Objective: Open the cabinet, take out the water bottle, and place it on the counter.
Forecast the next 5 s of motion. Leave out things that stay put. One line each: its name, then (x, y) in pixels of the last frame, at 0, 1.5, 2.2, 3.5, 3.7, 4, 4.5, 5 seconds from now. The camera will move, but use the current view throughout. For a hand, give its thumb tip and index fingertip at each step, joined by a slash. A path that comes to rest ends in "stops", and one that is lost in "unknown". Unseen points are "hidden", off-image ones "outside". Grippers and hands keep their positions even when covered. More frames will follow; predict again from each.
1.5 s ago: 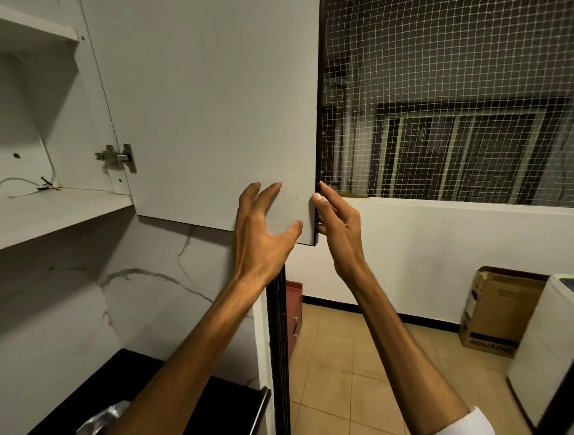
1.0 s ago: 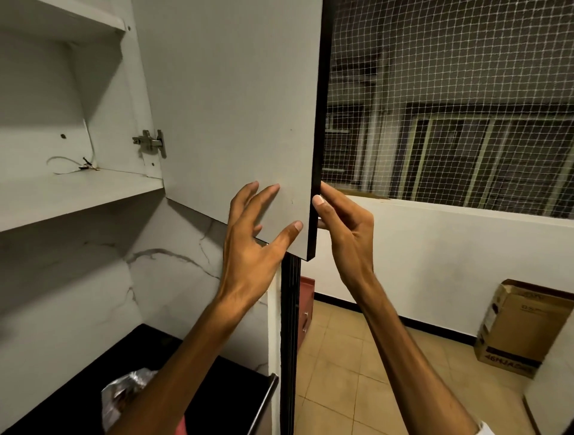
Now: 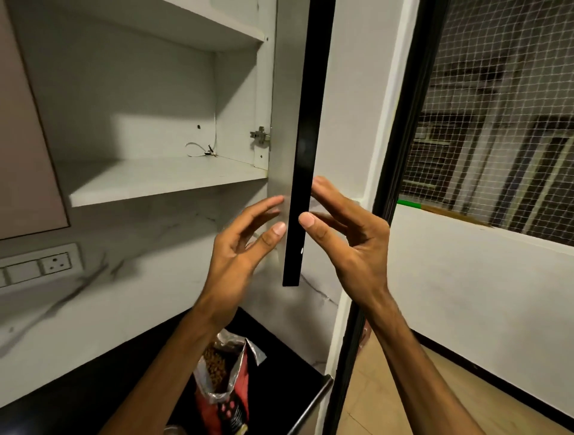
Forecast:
brown cabinet door: (298, 126) (178, 92) (165, 93) (168, 93) (169, 94) (176, 86) stops
brown cabinet door: (22, 144) (22, 144) (22, 144) (22, 144) (22, 144) (22, 144) outside hidden
left hand: (281, 227)/(281, 196) (102, 237)/(130, 220) (86, 250)/(109, 223) (81, 234)/(92, 215) (75, 236)/(85, 222) (49, 242)/(55, 233) (16, 240)/(10, 244) (26, 256)/(19, 255)
right hand: (306, 214)/(321, 172) (123, 219)/(133, 170) (100, 215)/(103, 174) (92, 209)/(92, 170) (94, 209)/(91, 170) (93, 211)/(94, 176) (76, 222)/(77, 186) (48, 235)/(71, 185)

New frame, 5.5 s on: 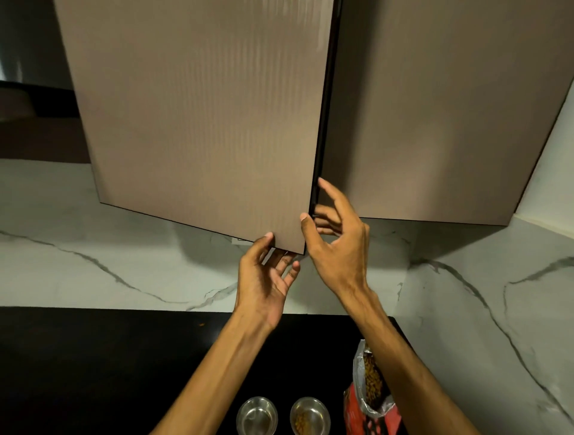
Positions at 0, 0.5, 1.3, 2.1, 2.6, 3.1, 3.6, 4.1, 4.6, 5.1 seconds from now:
brown cabinet door: (202, 112) (195, 120) (147, 128) outside outside outside outside stops
left hand: (278, 236)/(283, 231) (245, 251)/(255, 246) (139, 296)/(156, 280) outside outside outside outside (31, 273)/(73, 252) (121, 224)/(147, 209) (194, 166)/(195, 154)
right hand: (305, 213)/(325, 179) (283, 225)/(297, 189) (172, 256)/(180, 198) outside outside outside outside (25, 266)/(40, 214) (124, 226)/(139, 188) (206, 162)/(222, 139)

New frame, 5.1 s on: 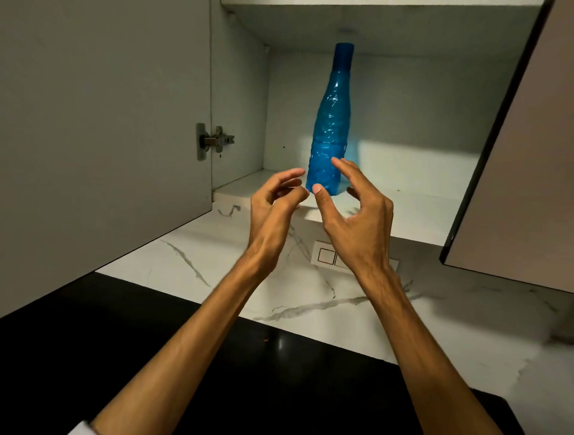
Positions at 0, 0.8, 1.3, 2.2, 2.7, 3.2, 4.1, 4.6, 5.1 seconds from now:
blue plastic water bottle: (331, 126) (335, 126) (335, 125) (331, 121) (311, 135) (282, 214) (276, 347) (269, 387) (266, 406)
left hand: (302, 189)/(303, 173) (339, 159)/(303, 135) (343, 162)/(315, 147) (338, 165)/(306, 144) (321, 191)/(285, 164) (295, 275)/(266, 239) (281, 391)/(264, 362) (269, 433)/(255, 395) outside/(251, 415)
right hand: (318, 185)/(340, 157) (319, 130)/(350, 117) (317, 134)/(340, 125) (310, 131)/(336, 120) (286, 151)/(319, 133) (250, 237)/(293, 203) (251, 372)/(291, 334) (247, 415)/(280, 375) outside/(275, 397)

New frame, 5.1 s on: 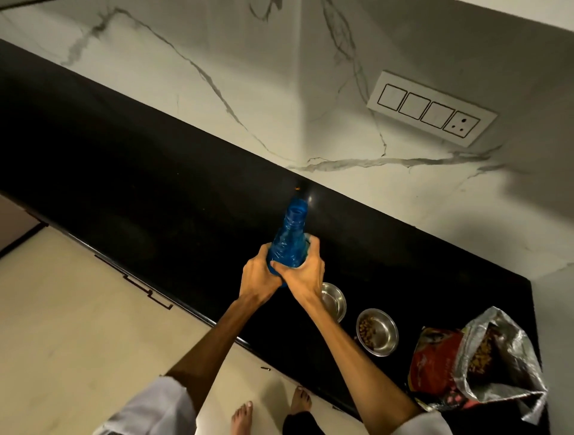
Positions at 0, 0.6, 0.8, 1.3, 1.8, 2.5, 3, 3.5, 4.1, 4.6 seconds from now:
blue plastic water bottle: (290, 242) (292, 252) (292, 251) (290, 261) stops
left hand: (288, 274)/(275, 246) (294, 276)/(279, 252) (295, 277)/(280, 252) (290, 270)/(274, 238) (291, 240)/(266, 205) (199, 163)/(155, 122) outside outside unknown
right hand: (269, 264)/(300, 237) (273, 271)/(302, 243) (273, 271)/(302, 242) (279, 262)/(313, 232) (272, 235)/(314, 201) (172, 163)/(211, 103) outside unknown

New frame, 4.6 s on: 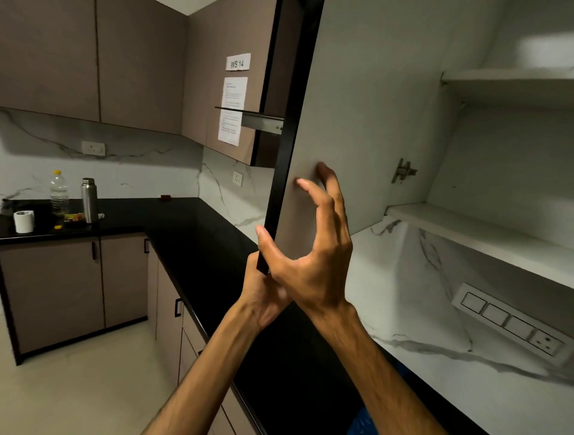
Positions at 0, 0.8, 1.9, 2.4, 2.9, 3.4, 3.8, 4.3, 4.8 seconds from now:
brown cabinet door: (372, 121) (413, 166) (533, 179) (539, 187) (535, 187) (533, 185) (537, 186) (549, 197) (541, 264)
left hand: (277, 236)/(309, 240) (372, 268)/(390, 276) (508, 323)/(476, 304) (548, 322)/(514, 313) (563, 315)/(535, 308) (568, 307)/(537, 303) (564, 305)/(535, 301) (565, 304)/(536, 302) (568, 321)/(553, 313)
right hand: (261, 225)/(304, 182) (385, 253)/(440, 219) outside outside outside outside outside outside outside

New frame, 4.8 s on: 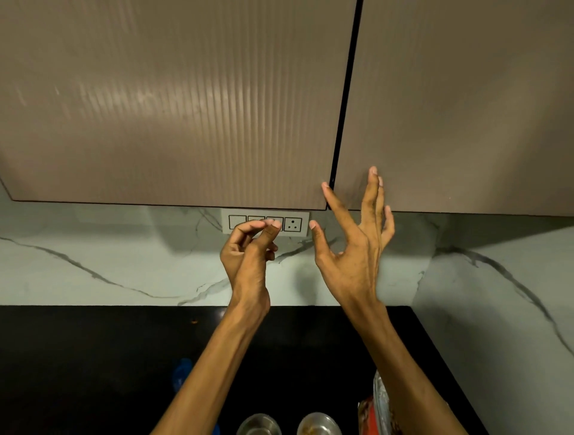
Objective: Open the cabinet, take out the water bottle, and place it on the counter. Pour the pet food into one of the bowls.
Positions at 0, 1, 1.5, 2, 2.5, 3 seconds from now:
left hand: (279, 226)/(268, 225) (326, 348)/(317, 337) (346, 421)/(340, 399) outside/(366, 417) outside/(368, 397) outside/(373, 403)
right hand: (314, 218)/(331, 181) (343, 350)/(357, 318) (378, 433)/(384, 398) outside outside outside/(423, 409)

